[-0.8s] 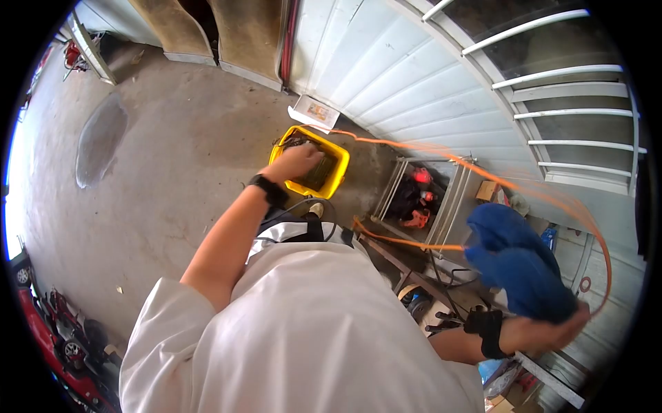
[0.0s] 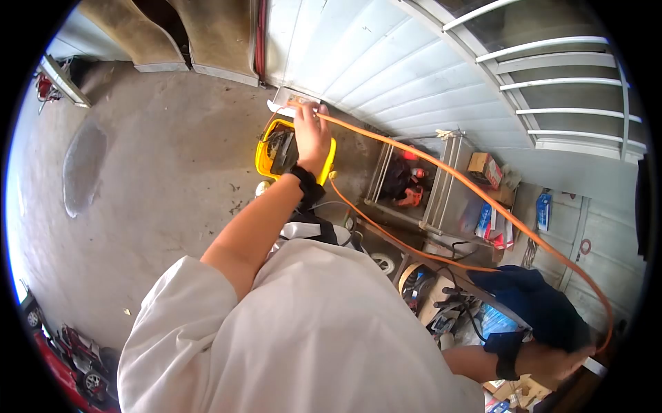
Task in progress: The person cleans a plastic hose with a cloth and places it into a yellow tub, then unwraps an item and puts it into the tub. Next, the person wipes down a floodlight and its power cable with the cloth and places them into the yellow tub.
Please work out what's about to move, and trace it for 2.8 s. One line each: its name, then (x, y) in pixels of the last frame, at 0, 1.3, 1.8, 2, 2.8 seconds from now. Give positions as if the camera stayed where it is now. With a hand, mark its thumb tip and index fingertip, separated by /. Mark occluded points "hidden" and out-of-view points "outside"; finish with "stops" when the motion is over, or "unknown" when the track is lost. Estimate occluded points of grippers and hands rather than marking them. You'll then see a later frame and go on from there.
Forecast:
orange power cable: (455, 173) (428, 108) (454, 112) (395, 284) (434, 122)
dark blue cloth: (538, 303) (482, 247) (489, 244) (487, 245) (485, 253)
left hand: (326, 109)/(318, 105) (228, 138)/(237, 141) (299, 89)/(330, 104) (341, 80)/(381, 98) (111, 76)/(115, 80)
right hand: (588, 346)/(590, 337) (529, 231)/(528, 230) (537, 240)/(531, 238) (541, 249)/(534, 246) (519, 233)/(515, 235)

